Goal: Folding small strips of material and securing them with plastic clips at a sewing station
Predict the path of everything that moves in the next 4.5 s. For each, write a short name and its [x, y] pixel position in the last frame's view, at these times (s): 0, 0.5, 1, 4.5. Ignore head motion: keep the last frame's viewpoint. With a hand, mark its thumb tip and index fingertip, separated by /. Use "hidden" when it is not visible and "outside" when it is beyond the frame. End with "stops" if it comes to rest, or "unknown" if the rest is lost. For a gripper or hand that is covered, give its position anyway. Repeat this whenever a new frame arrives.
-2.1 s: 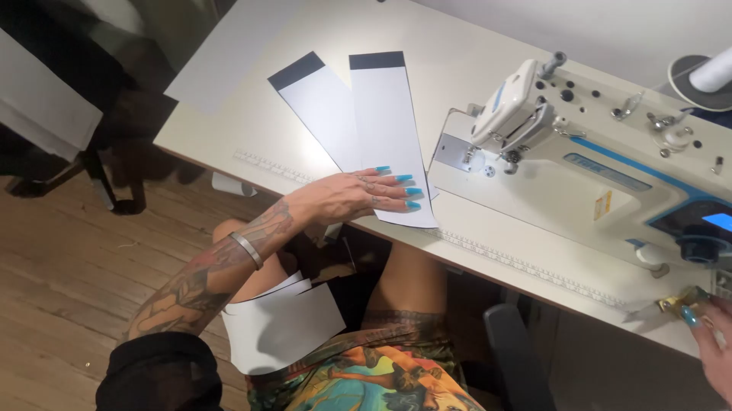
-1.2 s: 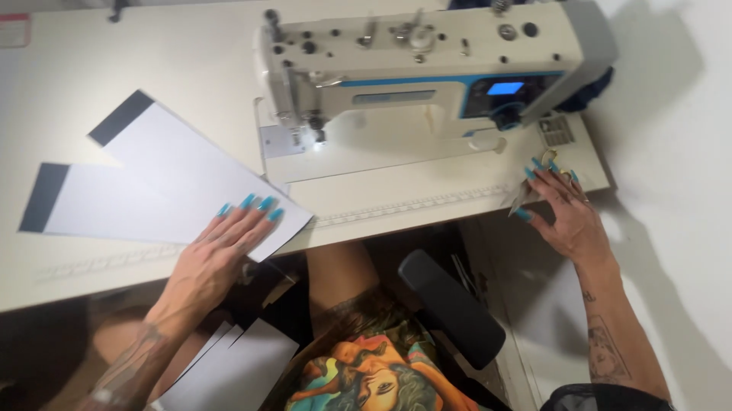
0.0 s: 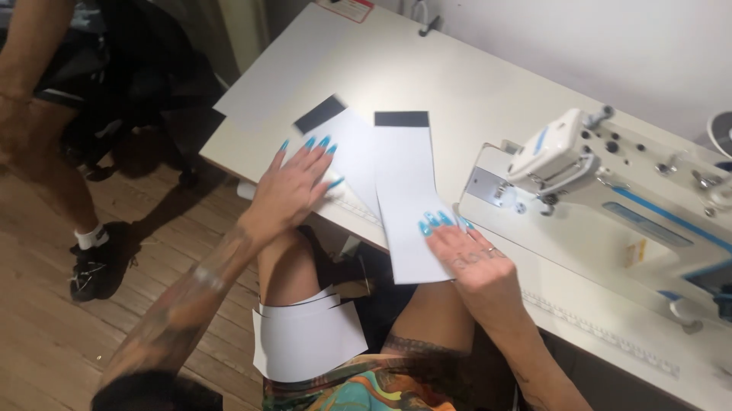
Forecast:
black and white layered strip: [409, 196] [385, 145] [371, 102] [285, 95]
black and white layered strip: [349, 148] [351, 65] [353, 42] [371, 42]
plain white strip: [269, 71] [268, 65] [258, 131] [313, 139]
left hand: [335, 183]/[333, 158] [296, 87]/[297, 55] [283, 194]/[281, 149] unknown
right hand: [446, 248]/[427, 239] [391, 220]/[376, 187] [338, 164]/[333, 142] [375, 193]/[384, 176]

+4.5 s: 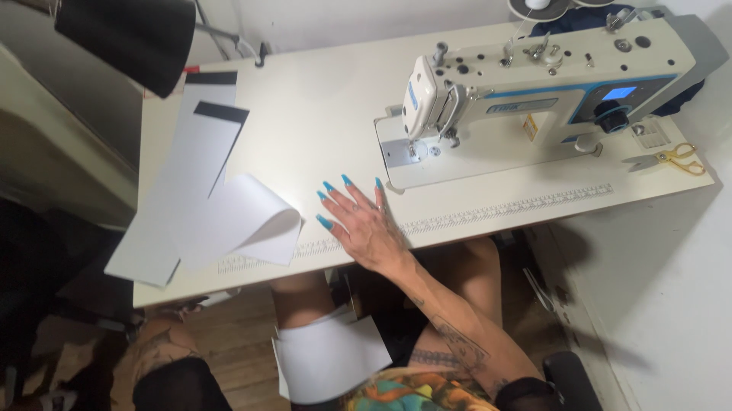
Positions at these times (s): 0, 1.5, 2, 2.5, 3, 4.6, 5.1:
black and white layered strip: [183, 194] [183, 194] [183, 194] [183, 194] [196, 160] [279, 236] [292, 241]
black and white layered strip: [192, 114] [192, 114] [192, 114] [192, 114] [192, 114] [388, 189] [384, 186]
plain white strip: [240, 219] [302, 184] [355, 180] [362, 185] [354, 244] [573, 279] [553, 222]
right hand: [324, 224]/[321, 204] [356, 178]/[334, 177] [391, 347]/[388, 340] [445, 316]/[448, 307] [379, 275]/[378, 228] [547, 261]/[542, 274] [524, 212]/[536, 202]

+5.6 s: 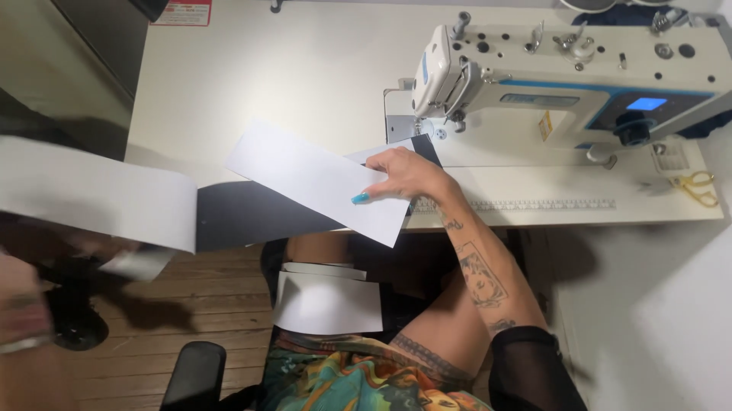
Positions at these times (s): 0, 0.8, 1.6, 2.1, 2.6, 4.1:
black and white layered strip: [229, 215] [218, 215] [182, 209] [186, 148] outside [264, 206]
black and white layered strip: [383, 153] [383, 153] [349, 170] [293, 172] [231, 54] [248, 57]
plain white strip: [320, 183] [323, 180] [281, 196] [155, 259] [54, 310] [331, 183]
left hand: [86, 254]/[1, 251] [303, 235]/[312, 197] [259, 233]/[272, 208] [121, 199]/[133, 223] outside [258, 200]/[241, 156]
right hand: [359, 196]/[372, 187] [398, 185]/[398, 182] [373, 215]/[371, 186] [339, 202]/[341, 162] [279, 84]/[286, 51] [399, 250]/[394, 254]

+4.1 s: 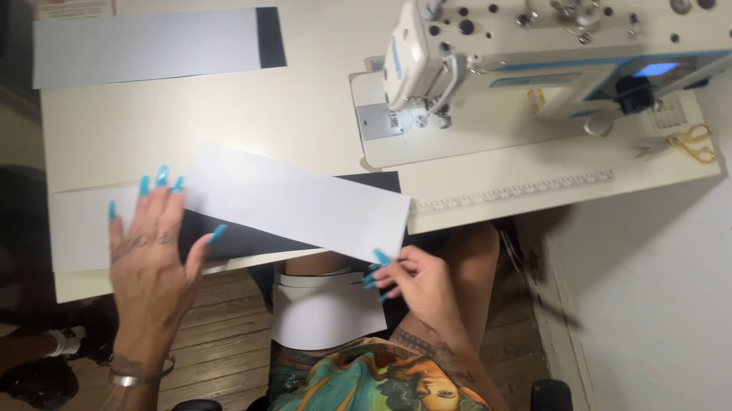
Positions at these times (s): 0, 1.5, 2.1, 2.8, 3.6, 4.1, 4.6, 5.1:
black and white layered strip: [223, 237] [179, 222] [166, 227] [238, 315] outside outside outside outside
plain white strip: [297, 203] [301, 208] [291, 220] [327, 294] [463, 384] [405, 367] stops
left hand: [212, 240]/[179, 192] [187, 263]/[191, 225] [225, 281]/[209, 221] [383, 268]/[396, 261] [466, 343]/[435, 334] [362, 352]/[362, 324] [356, 348]/[354, 332] [353, 348]/[354, 338]
right hand: [386, 263]/[382, 266] [361, 248]/[359, 210] [376, 243]/[354, 231] [498, 296]/[462, 245] [521, 368]/[516, 350] [454, 321]/[464, 324] [457, 319]/[512, 363] [456, 328]/[485, 356]

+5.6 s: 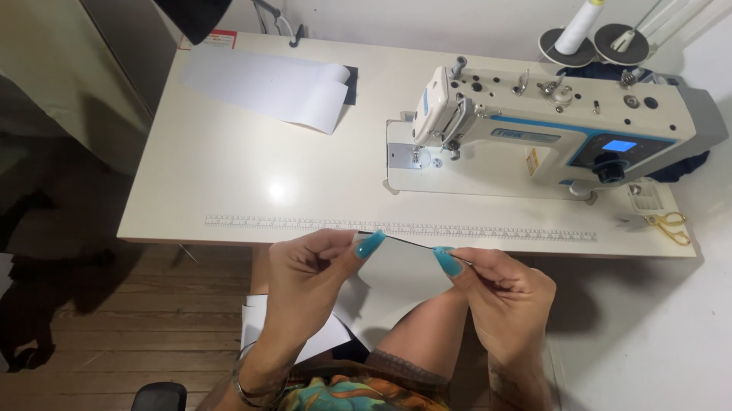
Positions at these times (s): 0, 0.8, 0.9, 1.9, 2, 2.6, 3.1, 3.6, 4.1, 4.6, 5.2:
black and white layered strip: [341, 329] [345, 329] [344, 329] [343, 332] [343, 332] [341, 333] [338, 341] [326, 345] [223, 295] [221, 201] [233, 198]
plain white strip: [395, 280] [397, 282] [397, 282] [397, 289] [397, 290] [398, 291] [397, 291] [391, 297] [359, 182] [323, 202] [332, 201]
left hand: [369, 243]/[372, 242] [370, 243]/[369, 233] [369, 244]/[368, 233] [371, 258]/[375, 241] [372, 258]/[375, 240] [372, 255]/[375, 242] [370, 258]/[375, 244] [374, 272]/[380, 239] [278, 211]/[271, 213] [266, 185]/[258, 178] [258, 222]/[263, 157]
right hand: [447, 262]/[454, 251] [444, 267]/[450, 253] [444, 267]/[450, 253] [452, 273]/[455, 258] [452, 273]/[455, 258] [450, 273]/[454, 258] [450, 275]/[454, 260] [444, 263]/[436, 251] [478, 152]/[490, 141] [413, 208]/[416, 201] [413, 203]/[419, 199]

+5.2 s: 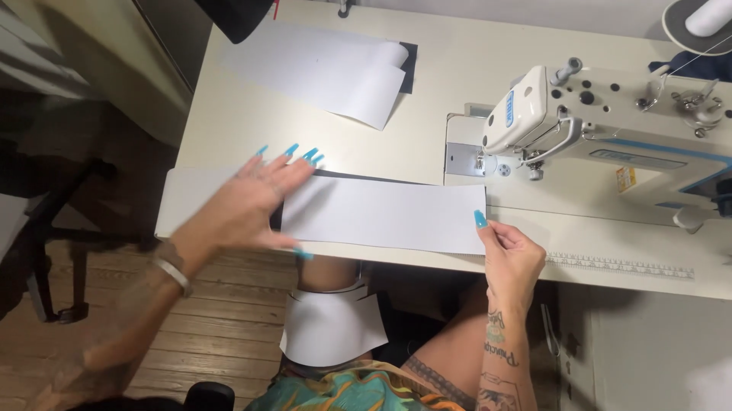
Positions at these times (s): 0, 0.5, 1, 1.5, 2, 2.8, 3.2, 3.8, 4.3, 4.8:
black and white layered strip: [277, 211] [277, 212] [274, 218] [282, 193] [289, 193] [290, 186] [299, 180] [317, 166] [315, 169] [312, 163]
plain white strip: [383, 213] [384, 217] [382, 216] [376, 208] [379, 209] [384, 199] [390, 193] [404, 186] [402, 187] [399, 182]
left hand: [303, 238]/[310, 165] [292, 249]/[302, 169] [298, 249]/[315, 182] [417, 247]/[435, 207] [417, 245]/[435, 207] [424, 230]/[440, 195] [434, 222]/[448, 187] [432, 216]/[448, 182] [432, 220]/[454, 185] [430, 214]/[445, 180]
right hand: [478, 226]/[485, 220] [480, 226]/[484, 223] [480, 228]/[485, 222] [479, 222]/[480, 217] [478, 224]/[486, 215] [482, 212]/[495, 207] [492, 206]/[516, 199] [502, 199]/[527, 189] [499, 200]/[528, 191] [498, 197]/[533, 182]

